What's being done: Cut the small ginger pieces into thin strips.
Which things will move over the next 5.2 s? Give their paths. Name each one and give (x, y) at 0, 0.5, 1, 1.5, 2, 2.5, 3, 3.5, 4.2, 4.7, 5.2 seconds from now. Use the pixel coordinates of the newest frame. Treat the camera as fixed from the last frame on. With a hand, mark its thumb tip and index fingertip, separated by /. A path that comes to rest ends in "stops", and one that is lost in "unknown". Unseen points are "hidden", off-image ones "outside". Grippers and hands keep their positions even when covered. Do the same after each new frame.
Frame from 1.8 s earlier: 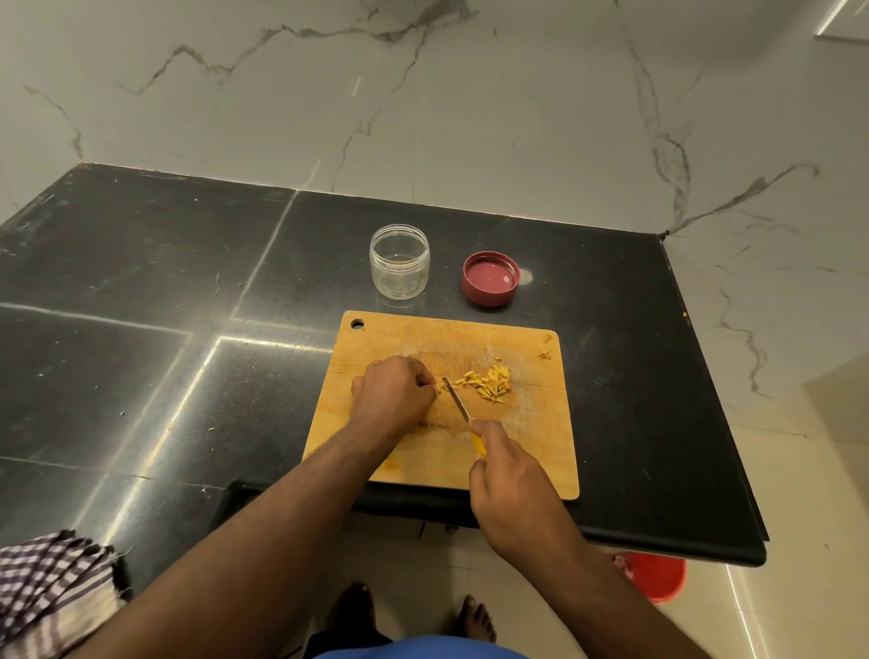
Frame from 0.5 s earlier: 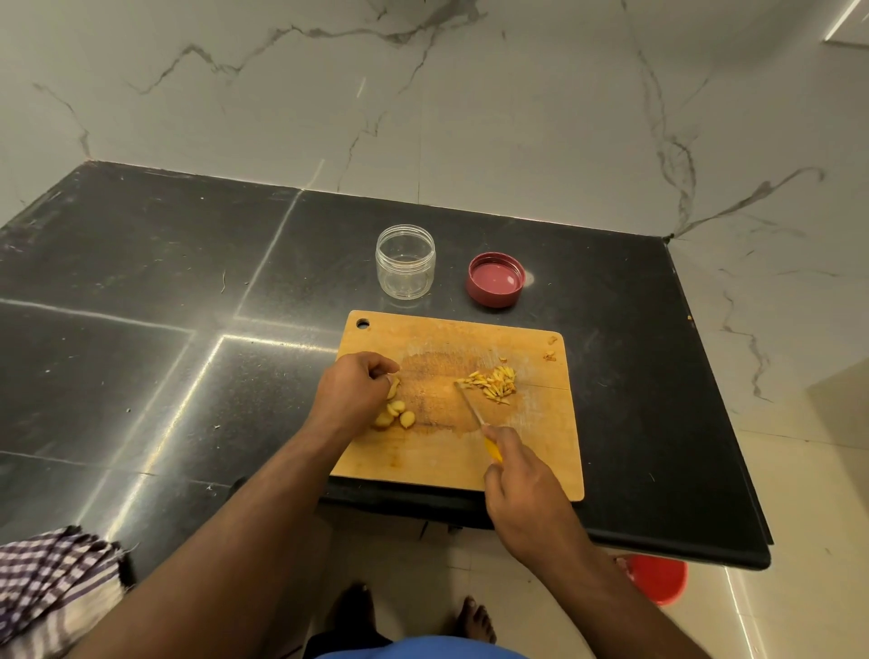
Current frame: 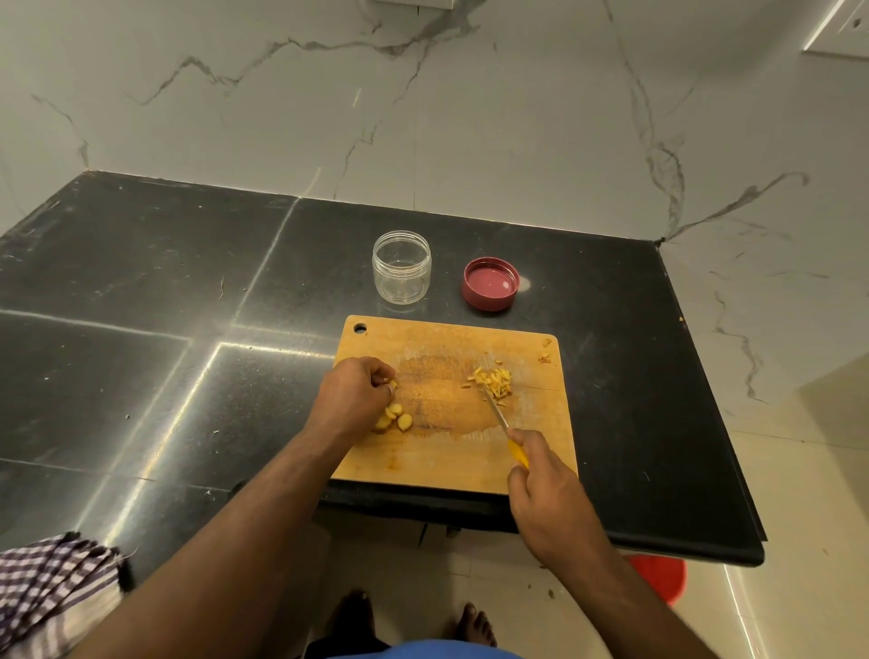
yellow-handled knife: (506, 428) (499, 437) (495, 437) (496, 430) (495, 430) (485, 427) (471, 424) (491, 430) (469, 429) (474, 428) (465, 426)
small ginger slice: (391, 386) (391, 387) (395, 376) (438, 387) (444, 393) stops
left hand: (388, 382)/(390, 368) (390, 380)/(394, 371) (388, 371)/(400, 360) (437, 390)/(435, 377) (444, 393)/(442, 379) (444, 387)/(443, 378) (442, 391)/(442, 389) (440, 389)/(440, 384) (438, 387)/(439, 387) (436, 391)/(438, 386) (438, 390)/(438, 394)
right hand: (514, 460)/(504, 432) (509, 466)/(494, 437) (506, 470)/(492, 440) (504, 462)/(492, 431) (503, 459)/(491, 429) (493, 456)/(481, 424) (479, 455)/(465, 420) (497, 466)/(483, 429) (477, 466)/(463, 432) (481, 462)/(468, 426) (472, 460)/(460, 426)

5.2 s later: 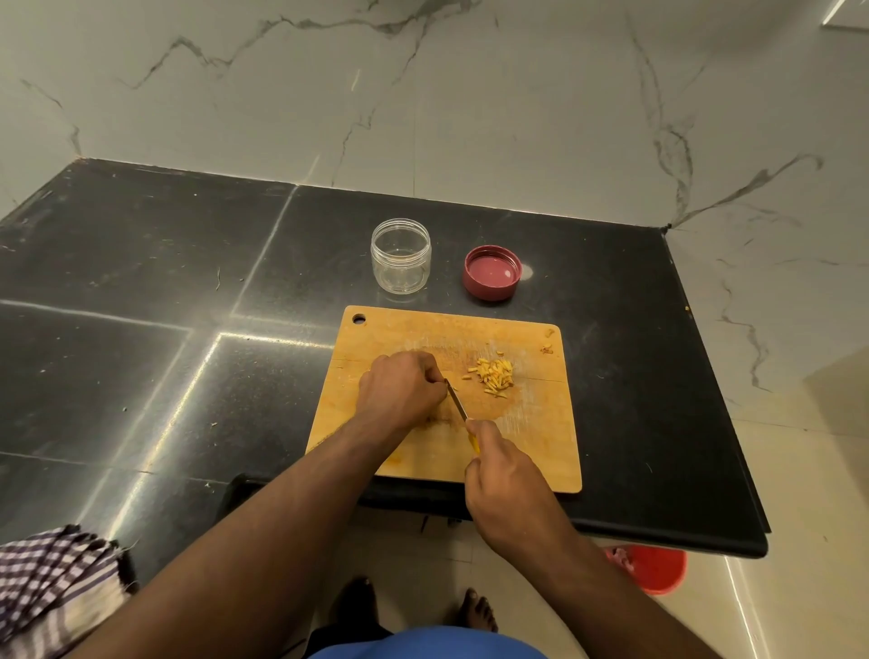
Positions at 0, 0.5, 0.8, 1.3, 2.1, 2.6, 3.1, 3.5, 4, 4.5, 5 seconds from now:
yellow-handled knife: (466, 419) (475, 418) (462, 415) (481, 420) (472, 436) (476, 420) (461, 417) (491, 424) (490, 420) (463, 418) (476, 432)
right hand: (472, 453)/(461, 419) (481, 450)/(469, 413) (470, 448)/(456, 414) (486, 456)/(474, 417) (491, 479)/(471, 451) (484, 454)/(472, 417) (469, 453)/(455, 420) (497, 465)/(485, 424) (495, 457)/(483, 422) (467, 454)/(455, 418) (483, 471)/(471, 435)

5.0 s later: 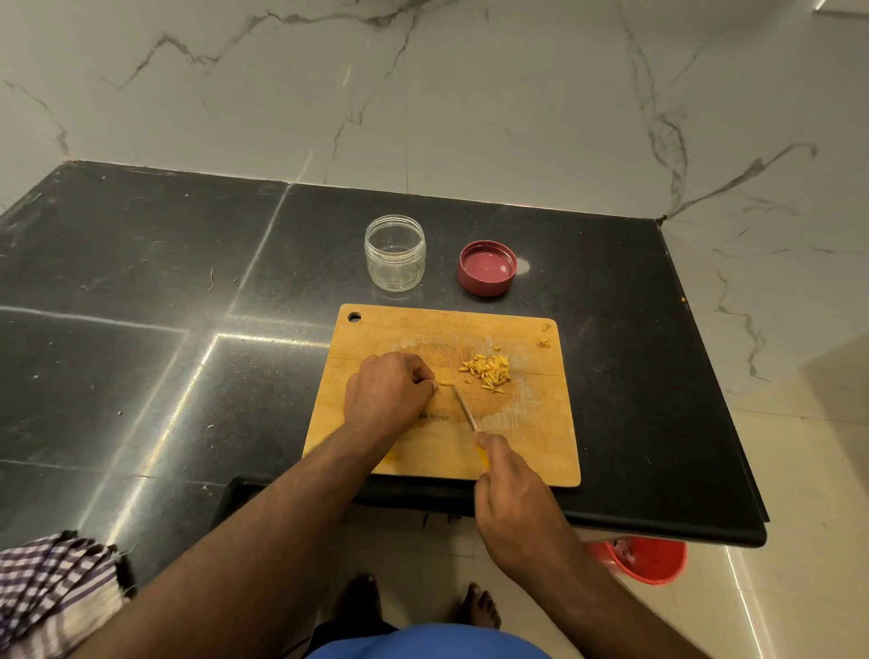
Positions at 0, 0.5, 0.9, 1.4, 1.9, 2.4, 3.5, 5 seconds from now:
yellow-handled knife: (474, 428) (467, 418) (454, 412) (468, 420) (453, 412) (464, 420) (467, 424) (478, 420)
left hand: (429, 381)/(431, 380) (428, 383)/(430, 377) (428, 381)/(431, 379) (426, 381)/(428, 376) (425, 379)/(428, 380) (421, 381)/(428, 380) (393, 365)/(406, 355) (411, 413)/(409, 405)
right hand: (481, 467)/(468, 432) (473, 453)/(461, 416) (462, 446)/(449, 412) (476, 458)/(459, 421) (460, 445)/(448, 409) (472, 458)/(457, 419) (477, 458)/(462, 424) (491, 450)/(477, 419)

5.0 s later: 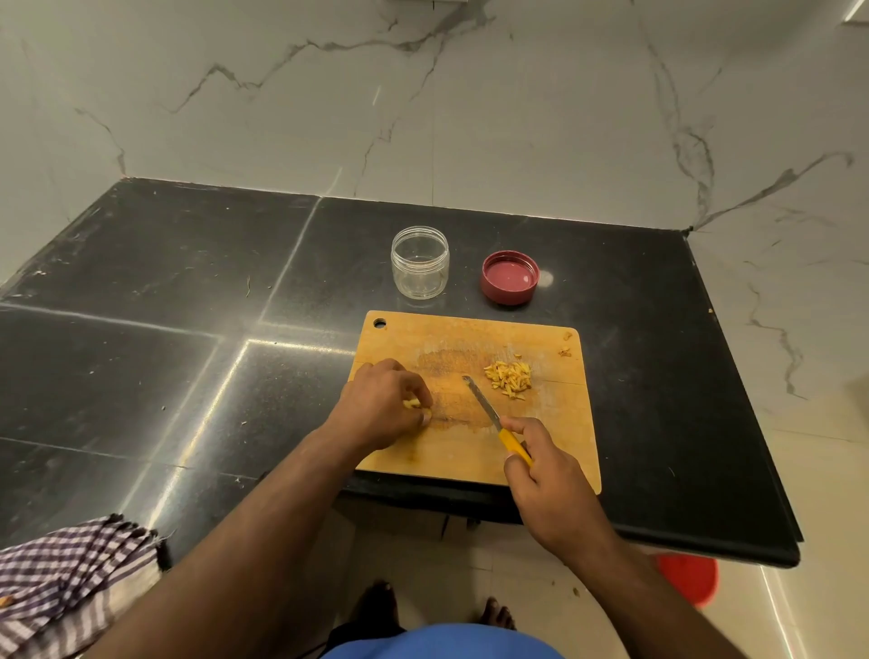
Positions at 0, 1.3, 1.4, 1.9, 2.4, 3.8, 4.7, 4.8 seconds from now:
yellow-handled knife: (498, 424) (511, 424) (512, 423) (496, 410) (477, 405) stops
small ginger slice: (411, 402) (442, 384) (446, 384) (458, 381) stops
left hand: (432, 416)/(431, 408) (440, 381)/(441, 367) (446, 380)/(444, 367) (454, 378)/(452, 367) (452, 377)/(451, 370) stops
right hand: (511, 454)/(497, 423) (522, 453)/(508, 422) (522, 451)/(509, 421) (502, 437)/(490, 400) (486, 434)/(475, 396) stops

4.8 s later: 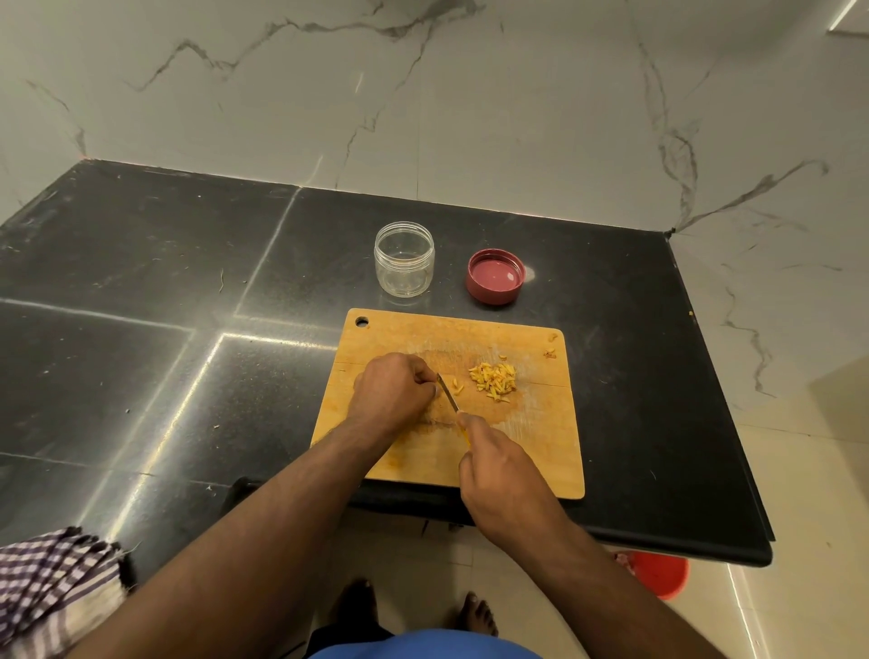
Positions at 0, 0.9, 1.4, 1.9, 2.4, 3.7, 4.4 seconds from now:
yellow-handled knife: (456, 410) (457, 409) (467, 429) (458, 414) (470, 432) (461, 420) (473, 429)
right hand: (468, 441)/(455, 402) (466, 439)/(454, 400) (477, 463)/(466, 421) (465, 447)/(454, 406) (478, 469)/(465, 429) (468, 453)/(457, 411) (482, 465)/(466, 426)

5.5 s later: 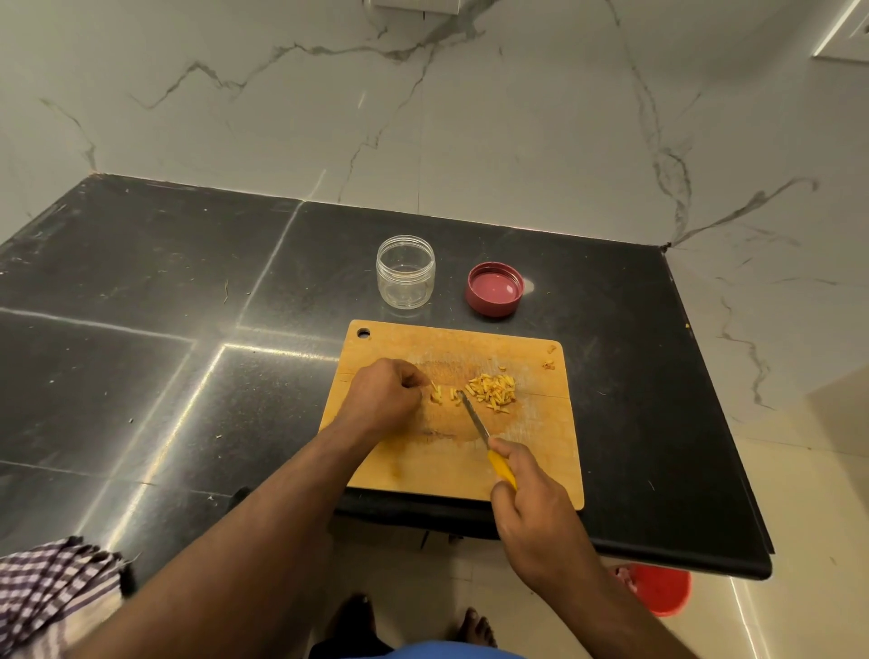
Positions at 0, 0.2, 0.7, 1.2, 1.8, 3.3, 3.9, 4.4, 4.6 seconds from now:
yellow-handled knife: (487, 440) (468, 434) (479, 434) (484, 439) (484, 446) (481, 431) (466, 420) (485, 431) (473, 423)
small ginger slice: hidden (398, 412) (398, 412) (397, 412) (400, 414) (442, 398) stops
left hand: (413, 382)/(423, 378) (390, 372)/(403, 366) (392, 398)/(397, 396) (391, 396)/(396, 393) (405, 411)/(403, 407) (442, 391)/(440, 381) (439, 393)/(441, 391) stops
right hand: (495, 474)/(482, 437) (476, 468)/(462, 427) (484, 470)/(472, 428) (497, 475)/(483, 438) (498, 481)/(482, 446) (491, 462)/(478, 427) (475, 449)/(462, 414) (492, 460)/(478, 426) (481, 451)/(468, 416)

